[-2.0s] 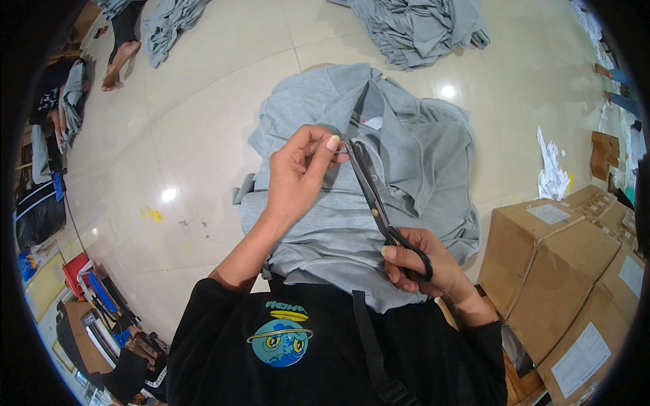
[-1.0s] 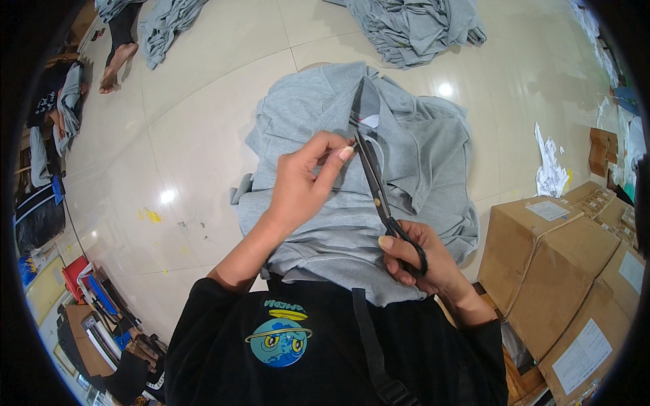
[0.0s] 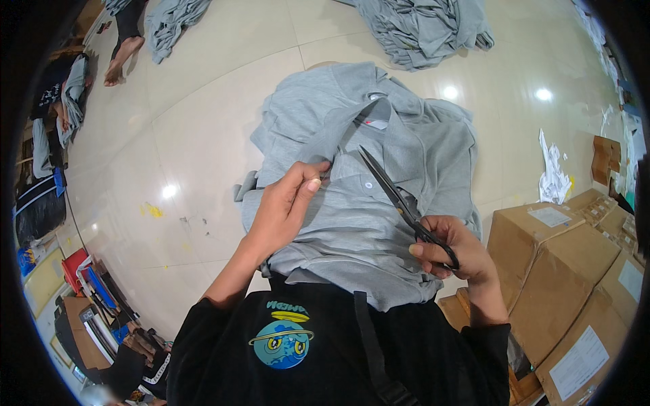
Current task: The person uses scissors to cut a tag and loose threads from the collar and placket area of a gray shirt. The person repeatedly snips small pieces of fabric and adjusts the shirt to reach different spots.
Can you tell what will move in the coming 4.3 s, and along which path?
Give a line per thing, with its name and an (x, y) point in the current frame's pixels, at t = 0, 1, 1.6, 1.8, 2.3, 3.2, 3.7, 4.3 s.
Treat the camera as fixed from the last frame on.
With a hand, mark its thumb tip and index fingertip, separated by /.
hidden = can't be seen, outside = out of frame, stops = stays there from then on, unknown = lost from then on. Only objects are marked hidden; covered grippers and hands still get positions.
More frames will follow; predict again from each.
black tailor scissors: (402, 204) (385, 186) (383, 178) (380, 181) (377, 181) (445, 155) (406, 159) (501, 146)
left hand: (316, 179)/(316, 181) (297, 180)/(296, 189) (300, 183)/(299, 192) (294, 174)/(298, 184) (291, 167)/(295, 180) (185, 171)/(190, 180) (291, 136)/(282, 123) (313, 119)/(304, 115)
right hand: (410, 250)/(428, 250) (422, 215)/(426, 198) (415, 201)/(423, 188) (413, 204)/(421, 190) (407, 205)/(417, 191) (446, 187)/(464, 182) (404, 192)/(431, 178) (472, 153)/(474, 159)

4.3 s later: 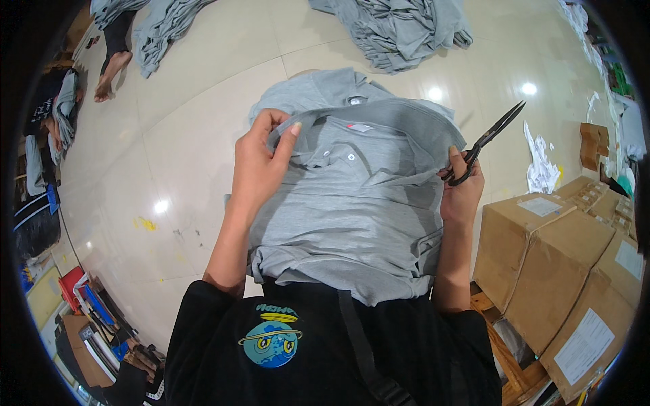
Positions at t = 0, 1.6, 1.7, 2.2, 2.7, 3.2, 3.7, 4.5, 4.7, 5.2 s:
black tailor scissors: (483, 140) (462, 145) (460, 146) (460, 143) (458, 144) (458, 146) (461, 147) (415, 227) stops
left hand: (295, 126)/(287, 123) (409, 179)/(398, 156) (408, 175)/(397, 151) (409, 158)/(408, 151) (399, 146)/(398, 152) (410, 161)/(410, 154) (403, 155)/(400, 153) (402, 153)/(401, 152) (402, 153)/(401, 153) (407, 159)/(405, 155)
right hand: (455, 149)/(457, 155) (427, 161)/(435, 164) (415, 166)/(429, 164) (412, 164)/(427, 162) (413, 164)/(427, 163) (413, 164)/(428, 164) (423, 166)/(435, 169) (416, 260)/(416, 273) (415, 257)/(416, 270) (414, 254)/(415, 268)

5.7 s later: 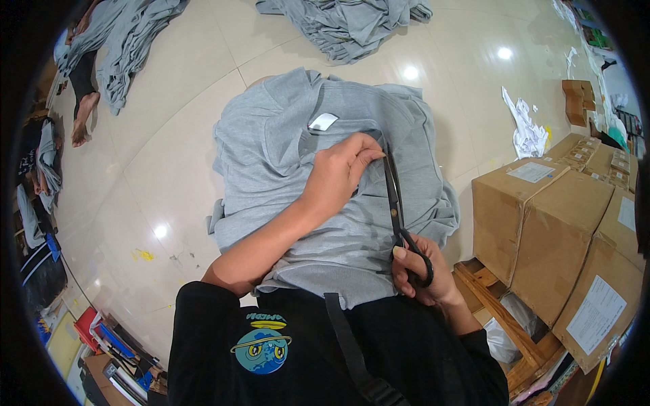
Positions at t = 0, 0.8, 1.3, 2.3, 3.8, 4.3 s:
black tailor scissors: (395, 213) (395, 217) (395, 217) (397, 224) (435, 103) (421, 90)
left hand: (375, 151)/(373, 148) (374, 149)/(373, 149) (380, 160)/(376, 155) (379, 154)/(377, 158) (185, 249)/(179, 250) (283, 127)/(281, 114)
right hand: (395, 246)/(399, 258) (394, 251)/(400, 262) (394, 252)/(400, 262) (397, 260)/(402, 267) (400, 129)/(419, 130) (395, 125)/(408, 116)

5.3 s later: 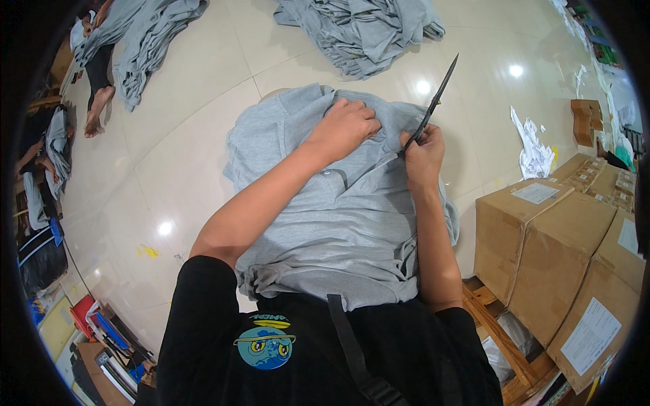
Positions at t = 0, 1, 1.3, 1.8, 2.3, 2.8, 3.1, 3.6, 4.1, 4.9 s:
black tailor scissors: (434, 105) (370, 188) (390, 176) (381, 182) (381, 173) (383, 164) (382, 164) stops
left hand: (372, 135)/(370, 132) (367, 113)/(365, 110) (373, 110)/(375, 107) (372, 125)/(372, 120) (375, 116)/(370, 113) stops
right hand: (400, 133)/(412, 125) (376, 223)/(371, 236) (393, 205)/(388, 220) (391, 205)/(380, 220) (394, 198)/(381, 210) (401, 191)/(387, 198) (405, 189)/(391, 199) (404, 187)/(392, 197) (401, 183)/(389, 192) (404, 181)/(387, 192)

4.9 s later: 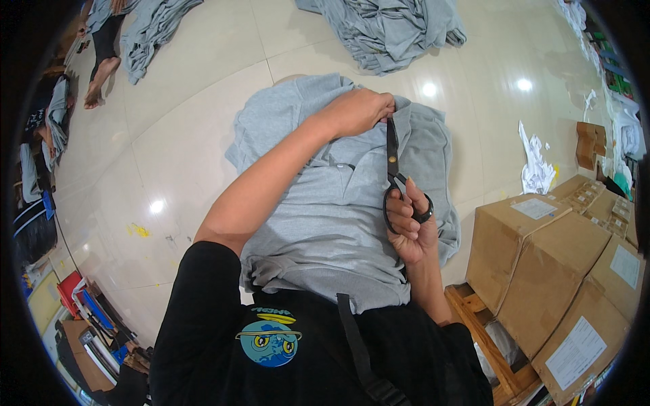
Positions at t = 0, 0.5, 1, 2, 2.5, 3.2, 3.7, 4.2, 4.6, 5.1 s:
black tailor scissors: (392, 159) (434, 169) (414, 84) (466, 94) (451, 86) (449, 81) (361, 85) (381, 91) (357, 123) (356, 128)
left hand: (389, 112)/(385, 110) (179, 166)/(174, 165) (328, 130)/(316, 118) (262, 113)/(266, 110) (287, 111)/(279, 102) (294, 109)/(279, 104) (286, 123)/(295, 112) (299, 112)/(294, 111) (302, 93)/(296, 94) (299, 89)/(293, 95)
right hand: (414, 183)/(397, 192) (437, 214)/(419, 217) (396, 117)/(427, 112) (430, 116)/(438, 118) (421, 106)/(432, 110) (415, 98)/(437, 109) (340, 117)/(362, 114) (357, 122)/(376, 125) (361, 160)/(383, 151) (379, 166)/(388, 149)

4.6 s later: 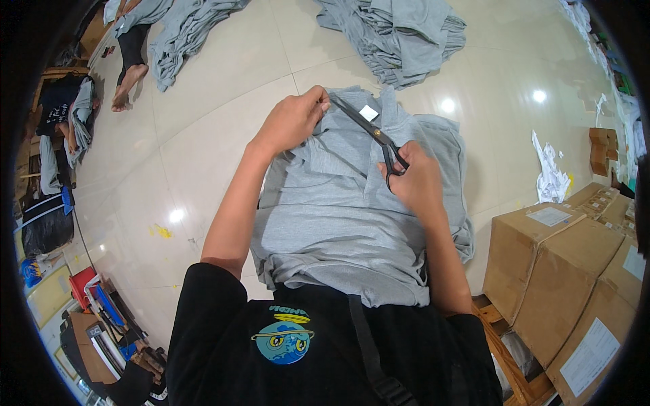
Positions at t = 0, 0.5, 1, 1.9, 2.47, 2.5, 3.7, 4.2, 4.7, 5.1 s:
black tailor scissors: (377, 133) (376, 137) (372, 124) (374, 124) (373, 128) (373, 126) (475, 127) (445, 107) (457, 105) (470, 112)
left hand: (327, 105)/(321, 105) (324, 101)/(318, 106) (327, 97)/(323, 102) (329, 99)/(323, 104) (331, 103)/(324, 108) (330, 103)/(324, 107) (163, 189)/(156, 196) (298, 133)/(293, 116) (281, 113)/(279, 112) (381, 144)/(383, 130)
right hand: (381, 167)/(402, 159) (398, 173)/(406, 156) (398, 148)/(407, 137) (403, 146)/(410, 139) (404, 147)/(410, 140) (404, 148)/(411, 140) (456, 149)/(466, 157) (438, 132)/(452, 131) (454, 128)/(466, 129) (457, 135)/(470, 143)

